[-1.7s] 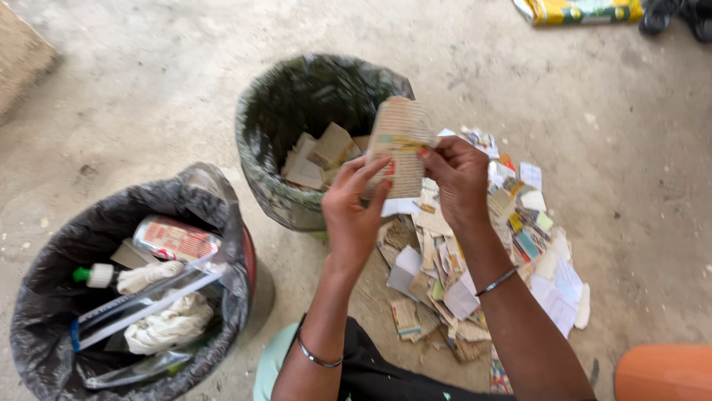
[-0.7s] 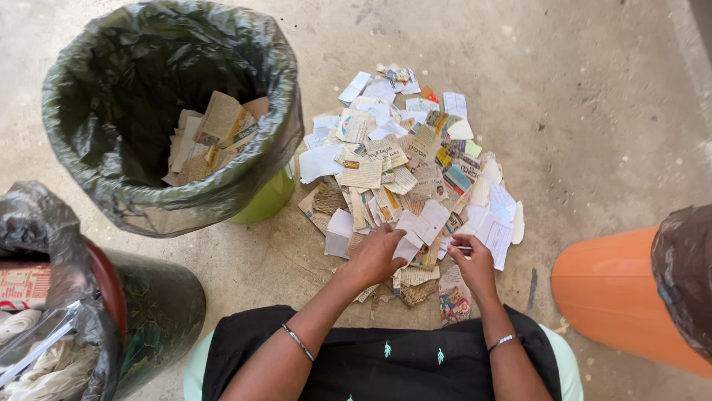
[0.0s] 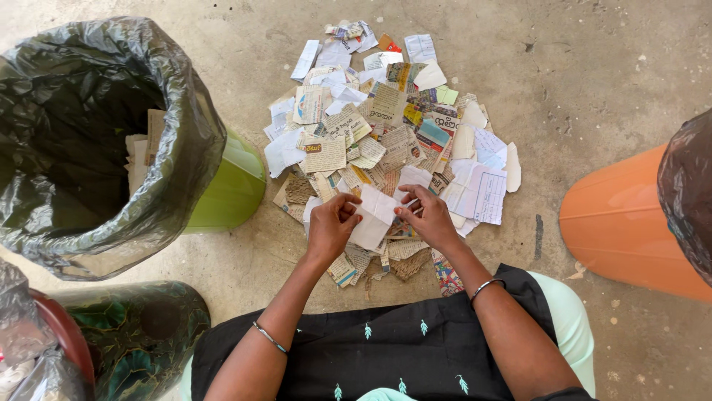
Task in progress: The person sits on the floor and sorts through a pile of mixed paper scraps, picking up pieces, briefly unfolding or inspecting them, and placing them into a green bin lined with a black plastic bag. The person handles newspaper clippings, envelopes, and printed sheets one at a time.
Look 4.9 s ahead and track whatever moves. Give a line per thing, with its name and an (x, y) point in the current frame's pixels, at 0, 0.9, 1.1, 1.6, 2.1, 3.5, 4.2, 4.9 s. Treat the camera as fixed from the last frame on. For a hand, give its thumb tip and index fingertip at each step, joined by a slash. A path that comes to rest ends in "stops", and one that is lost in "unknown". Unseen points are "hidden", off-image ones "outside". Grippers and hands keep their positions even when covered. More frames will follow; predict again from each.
creased white paper sheet: (373, 217) (384, 211) (379, 216) (146, 106) (114, 169) hidden hidden hidden
white slip with printed grid: (414, 180) (414, 180) (414, 180) (414, 180) (414, 180) (395, 190) (371, 196) (349, 159)
left hand: (360, 216)/(358, 202) (391, 237)/(376, 200) (370, 217)/(358, 187) (129, 173)/(110, 150) (124, 164)/(61, 152) (373, 234)/(369, 209) (358, 211)/(355, 210) (322, 181)/(324, 169)
right hand: (397, 212)/(400, 189) (401, 208)/(396, 203) (406, 204)/(402, 196) (195, 76)/(190, 64) (292, 123)/(288, 93) (394, 209)/(415, 180) (398, 196)/(394, 191) (359, 169)/(352, 141)

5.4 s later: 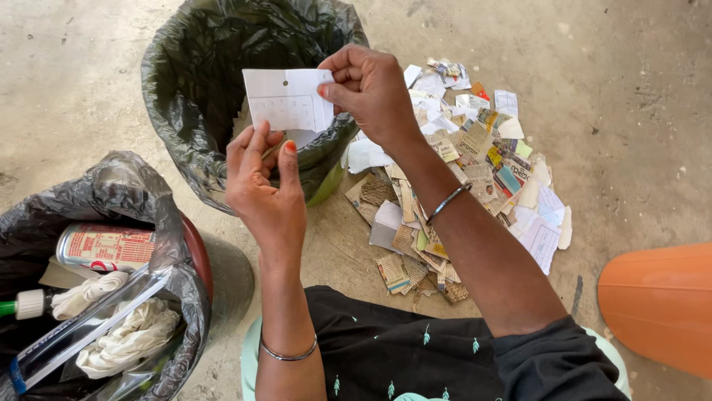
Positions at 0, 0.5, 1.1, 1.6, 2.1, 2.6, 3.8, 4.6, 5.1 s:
white slip with printed grid: (289, 99) (329, 121) (329, 121) (329, 121) (329, 121) (329, 121) (329, 121) (329, 121) hidden
newspaper clipping with cricketer photo: (438, 247) (438, 247) (468, 249) (455, 252) (443, 233) (452, 207) (298, 104) (285, 134) (285, 134)
left hand: (290, 140)/(266, 118) (450, 212)/(447, 178) (440, 253)/(432, 232) (444, 234)/(431, 205) (430, 217)/(419, 200) (426, 186)/(415, 163) (270, 145)/(236, 116) (302, 138)/(266, 109) (431, 236)/(440, 196)
right hand: (316, 84)/(318, 73) (481, 203)/(487, 186) (485, 238)/(480, 223) (483, 240)/(477, 210) (479, 233)/(478, 222) (495, 209)/(499, 201) (370, 71)/(376, 60) (405, 80)/(407, 60) (491, 235)/(490, 230)

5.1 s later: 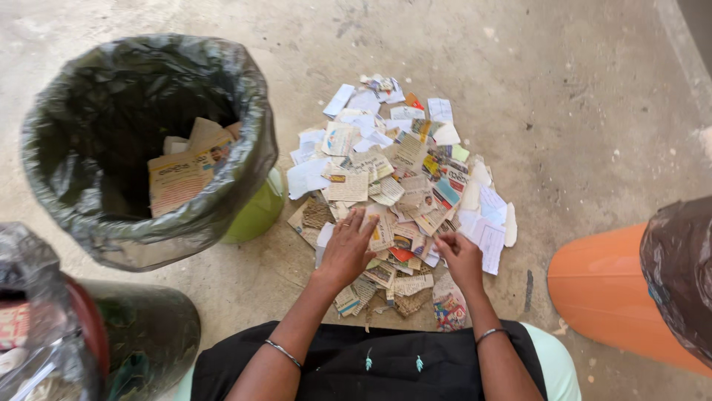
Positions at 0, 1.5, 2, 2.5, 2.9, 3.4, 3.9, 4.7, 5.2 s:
small folded newspaper scrap with blue stripe: (379, 229) (396, 250) (393, 252) (391, 250) (391, 255) (390, 254) (257, 140) (192, 149) hidden
long white receipt: hidden (373, 225) (373, 225) (373, 225) (373, 225) (373, 225) (373, 225) (368, 216) (366, 212)
left hand: (372, 252)/(375, 212) (378, 252)/(374, 226) (389, 260)/(385, 242) (382, 254)/(378, 260) (384, 249)/(384, 250) (385, 245)/(379, 247) (215, 186)/(185, 148) (402, 237)/(398, 202) (370, 239)/(359, 219)
right hand: (437, 241)/(437, 236) (411, 251)/(409, 244) (406, 254)/(404, 237) (405, 253)/(402, 231) (412, 249)/(408, 246) (412, 254)/(409, 249) (297, 136)/(295, 131) (458, 223)/(454, 217) (413, 246)/(416, 228)

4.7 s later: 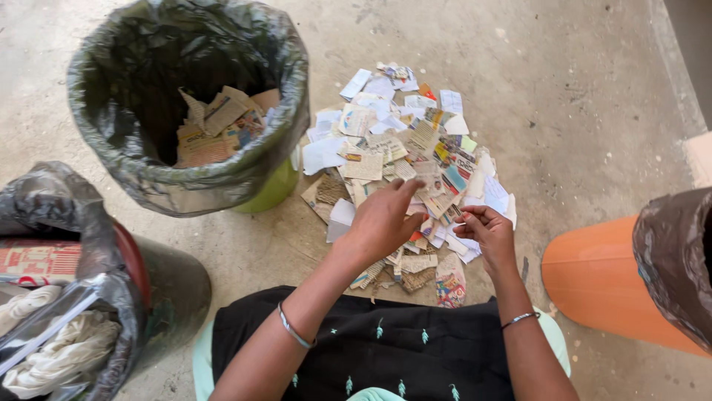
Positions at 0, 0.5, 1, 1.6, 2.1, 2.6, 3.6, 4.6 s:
long white receipt: (376, 202) (371, 198) (397, 203) (427, 208) (421, 221) (408, 211) (399, 221) (267, 50)
left hand: (420, 218)/(418, 184) (378, 225)/(369, 204) (398, 217)/(400, 202) (383, 208)/(387, 197) (414, 235)/(420, 209) (419, 245)/(418, 224) (373, 221)/(367, 188) (244, 104)/(242, 75)
right hand: (466, 213)/(462, 207) (418, 235)/(421, 218) (419, 237)/(425, 207) (448, 215)/(440, 216) (436, 221)/(428, 220) (429, 230)/(423, 223) (415, 239)/(427, 207) (286, 93)/(277, 93)

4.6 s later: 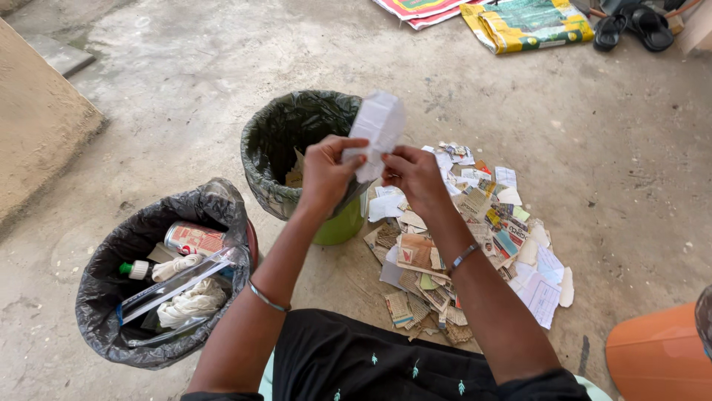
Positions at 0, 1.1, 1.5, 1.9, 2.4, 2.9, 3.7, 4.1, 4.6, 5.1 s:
long white receipt: (376, 134) (334, 171) (319, 185) (319, 185) (319, 185) (319, 185) hidden hidden hidden hidden
newspaper clipping with orange-brown picture: (421, 254) (432, 271) (444, 243) (473, 280) (480, 253) (334, 129) hidden hidden hidden hidden
folded newspaper clipping with red headline: hidden hidden hidden (433, 249) (433, 249) (433, 249) (433, 249) (442, 252) (461, 278) (460, 286)
left hand: (362, 162)/(364, 145) (422, 266)/(425, 234) (434, 236)/(434, 239) (458, 267)/(456, 266) (456, 243)/(453, 234) (317, 136)/(305, 109) (429, 265)/(431, 241) (439, 258)/(442, 253) (444, 254)/(437, 260) (457, 285)/(449, 279)
right hand: (388, 157)/(382, 158) (464, 284)/(462, 275) (473, 281)/(464, 273) (488, 273)/(483, 269) (491, 263)/(488, 262) (362, 123)/(362, 127) (483, 287)/(486, 272) (473, 289)/(480, 267) (478, 290)/(481, 272) (485, 288)/(482, 288)

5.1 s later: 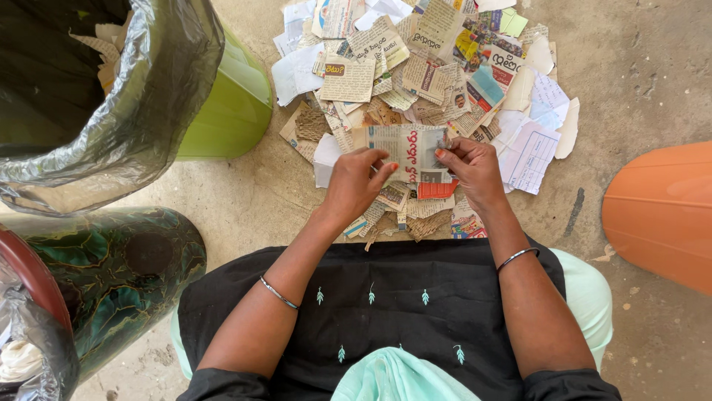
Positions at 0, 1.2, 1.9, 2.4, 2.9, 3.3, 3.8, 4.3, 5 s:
folded newspaper clipping with red headline: (407, 153) (412, 149) (406, 127) (397, 130) (404, 134) (414, 136) (405, 146) (405, 149) (94, 20)
left hand: (395, 164)/(386, 154) (394, 159)/(394, 157) (365, 150)/(372, 142) (350, 139)/(349, 133) (377, 146)/(367, 122) (403, 167)/(394, 144) (377, 160)/(374, 147) (379, 156)/(379, 157) outside
right hand: (438, 155)/(435, 154) (426, 165)/(422, 159) (446, 148)/(447, 141) (456, 140)/(459, 136) (440, 150)/(437, 143) (435, 155)/(431, 145) (435, 156)/(432, 147) (433, 157)/(432, 151) outside

